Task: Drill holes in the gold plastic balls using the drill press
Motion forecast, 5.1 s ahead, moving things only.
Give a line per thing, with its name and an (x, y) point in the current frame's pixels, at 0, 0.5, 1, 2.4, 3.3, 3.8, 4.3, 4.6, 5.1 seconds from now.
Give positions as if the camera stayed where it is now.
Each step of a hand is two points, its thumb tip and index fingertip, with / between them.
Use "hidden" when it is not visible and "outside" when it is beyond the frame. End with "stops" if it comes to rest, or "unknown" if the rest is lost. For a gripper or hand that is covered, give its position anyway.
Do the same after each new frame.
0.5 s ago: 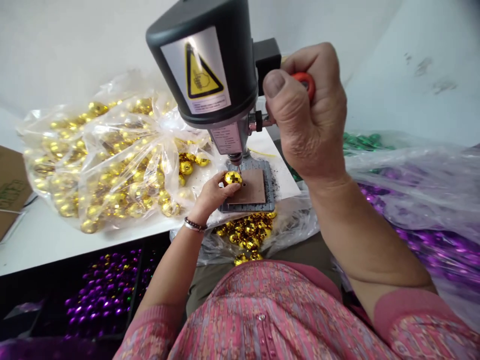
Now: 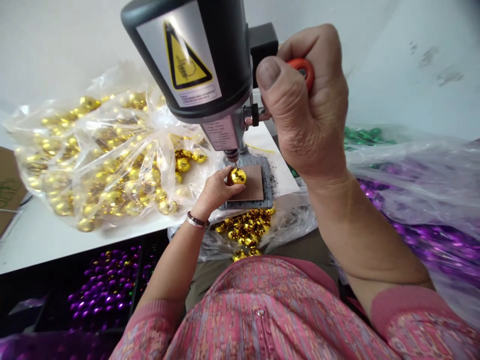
drill press lever with red knob: (299, 75) (300, 73) (293, 118) (278, 162) (267, 122) (275, 122) (275, 110) (275, 56) (276, 29)
gold plastic ball: hidden hidden hidden hidden (172, 182) (179, 188) (216, 185) (221, 181) (231, 174)
left hand: (242, 185)/(237, 170) (245, 186)/(241, 168) (247, 187)/(243, 167) (247, 188)/(245, 175) (172, 187)/(179, 189) (184, 194)/(179, 181) (208, 182)/(214, 177) (223, 181)/(224, 172) (238, 176)/(229, 169)
right hand: (264, 57)/(279, 82) (265, 57)/(281, 79) (261, 116)/(267, 124) (263, 160)/(265, 158) (267, 100)/(270, 109) (271, 103)/(276, 105) (275, 83)/(273, 98) outside/(281, 46) outside/(268, 20)

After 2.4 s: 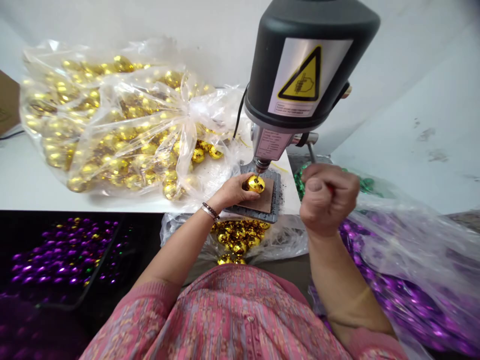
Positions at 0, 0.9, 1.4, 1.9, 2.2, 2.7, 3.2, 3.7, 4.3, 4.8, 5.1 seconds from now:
drill press lever with red knob: (324, 186) (344, 151) (347, 152) (352, 142) (368, 98) (362, 73) (363, 73) (377, 138) (342, 179) (329, 187) (317, 190)
gold plastic ball: hidden (185, 168) (190, 176) (235, 185) (239, 183) (247, 179) (254, 184) stops
left hand: (258, 196)/(259, 184) (184, 173)/(188, 176) (194, 184)/(192, 170) (231, 181)/(233, 177) (242, 183)/(242, 175) (254, 183)/(245, 174) (257, 192)/(253, 174) (257, 195)/(254, 175) (257, 195)/(255, 175) (257, 196)/(256, 177) (257, 196)/(257, 179)
right hand: (309, 179)/(311, 178) (368, 135)/(344, 139) (362, 137)/(347, 137) (377, 123)/(347, 130) (401, 43)/(377, 92) (399, 18)/(359, 63) (403, 14)/(356, 57) (352, 127)/(348, 134) (321, 169)/(312, 171) (307, 177)/(308, 175) (309, 180)/(306, 184)

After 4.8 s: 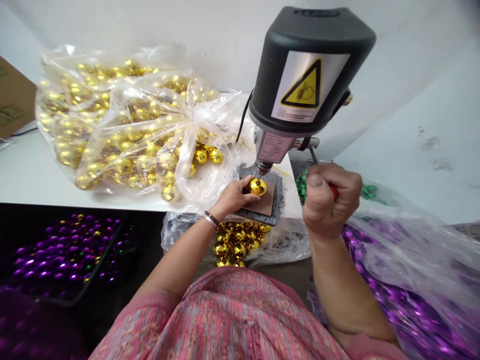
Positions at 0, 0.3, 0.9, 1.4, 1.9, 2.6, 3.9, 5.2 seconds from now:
drill press lever with red knob: (329, 190) (317, 193) (351, 145) (348, 147) (348, 151) (367, 89) hidden (321, 187)
gold plastic ball: (257, 187) (258, 186) (237, 207) hidden hidden hidden hidden hidden
gold plastic ball: (217, 156) (217, 156) (217, 156) (216, 155) (221, 166) (239, 186) (261, 186) (257, 186)
left hand: (258, 197)/(258, 179) (258, 198)/(258, 181) (234, 222)/(239, 199) (212, 158)/(216, 152) (224, 167)/(224, 159) (236, 185)/(238, 175) (258, 196)/(258, 178) (259, 198)/(260, 181)
right hand: (308, 179)/(309, 178) (309, 183)/(306, 186) (380, 122)/(349, 134) (372, 125)/(348, 136) (358, 137)/(343, 142) (394, 36)/(371, 84) unknown

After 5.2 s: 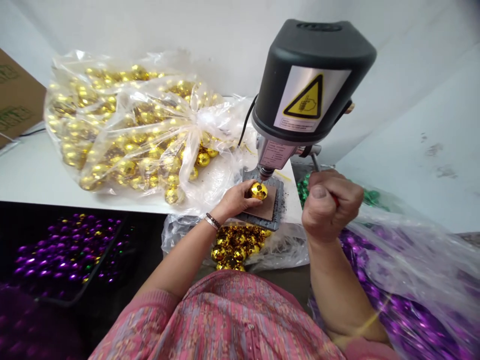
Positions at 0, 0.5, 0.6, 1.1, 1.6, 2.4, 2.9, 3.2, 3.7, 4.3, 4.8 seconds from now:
drill press lever with red knob: (323, 195) (337, 177) (355, 152) (354, 152) (353, 155) (372, 112) (372, 129) (371, 140) (371, 158) (337, 193) (319, 200)
gold plastic ball: (259, 191) (258, 191) (257, 194) (204, 271) hidden hidden hidden hidden hidden hidden hidden
gold plastic ball: (203, 159) (203, 159) (203, 159) (202, 159) (206, 171) (249, 187) (252, 186) (257, 190) stops
left hand: (260, 202)/(262, 186) (261, 203)/(261, 185) (258, 206)/(260, 187) (200, 173)/(206, 170) (213, 179)/(212, 170) (254, 193)/(247, 180) (256, 192)/(249, 180) (259, 200)/(257, 180) (260, 201)/(258, 179) stops
right hand: (310, 190)/(311, 187) (341, 163)/(328, 166) (371, 135)/(344, 149) (385, 127)/(354, 143) (376, 136)/(345, 146) (403, 59)/(375, 108) unknown

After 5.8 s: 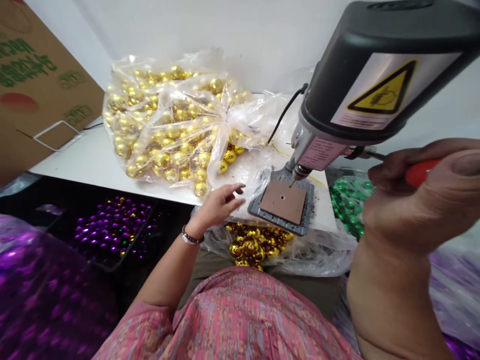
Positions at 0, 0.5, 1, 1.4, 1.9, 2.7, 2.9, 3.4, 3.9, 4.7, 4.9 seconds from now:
drill press lever with red knob: (424, 174) (419, 174) (416, 177) (420, 174) (461, 85) (471, 77) (470, 78) (422, 193) (398, 203) (371, 204) (446, 152)
gold plastic ball: (222, 167) (218, 162) (231, 172) (256, 176) (276, 187) (286, 191) stops
left hand: (240, 200)/(245, 186) (221, 166)/(221, 161) (234, 177)/(234, 163) (260, 183)/(254, 164) (282, 192)/(278, 178) (287, 202)/(287, 181) (287, 202)/(286, 180) (288, 203)/(289, 183) (288, 203)/(290, 186) (288, 204)/(288, 184) (285, 207)/(289, 185)
right hand: outside/(420, 155) (478, 155)/(422, 158) (464, 159)/(411, 163) (467, 150)/(409, 160) outside/(468, 73) unknown

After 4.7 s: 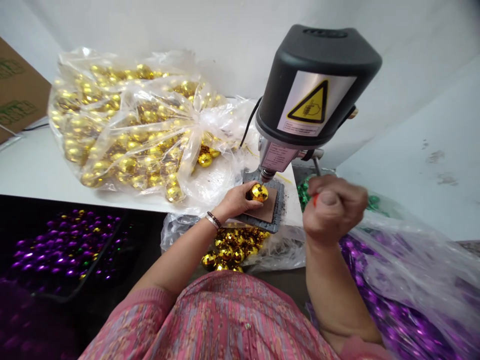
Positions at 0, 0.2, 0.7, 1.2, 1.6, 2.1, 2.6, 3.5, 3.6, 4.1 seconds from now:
drill press lever with red knob: (319, 200) (362, 154) (364, 151) (362, 152) (361, 155) (377, 95) (381, 94) (363, 151) (365, 174) (340, 197)
gold plastic ball: (259, 193) (258, 195) (228, 239) hidden hidden hidden hidden hidden hidden hidden
gold plastic ball: (205, 159) (205, 159) (205, 159) (205, 157) (213, 168) (240, 189) (252, 189) (259, 192) stops
left hand: (261, 204)/(261, 184) (258, 207)/(261, 186) (230, 224)/(234, 202) (202, 162)/(206, 153) (215, 173)/(215, 161) (241, 190)/(244, 185) (258, 193)/(256, 187) (262, 202)/(262, 186) stops
right hand: (323, 190)/(313, 192) (398, 133)/(352, 150) (406, 118)/(349, 136) (405, 125)/(352, 143) (400, 133)/(354, 144) (426, 22)/(371, 89) (448, 11)/(373, 93) (371, 127)/(357, 145) (340, 161)/(335, 168) (315, 186)/(312, 188)

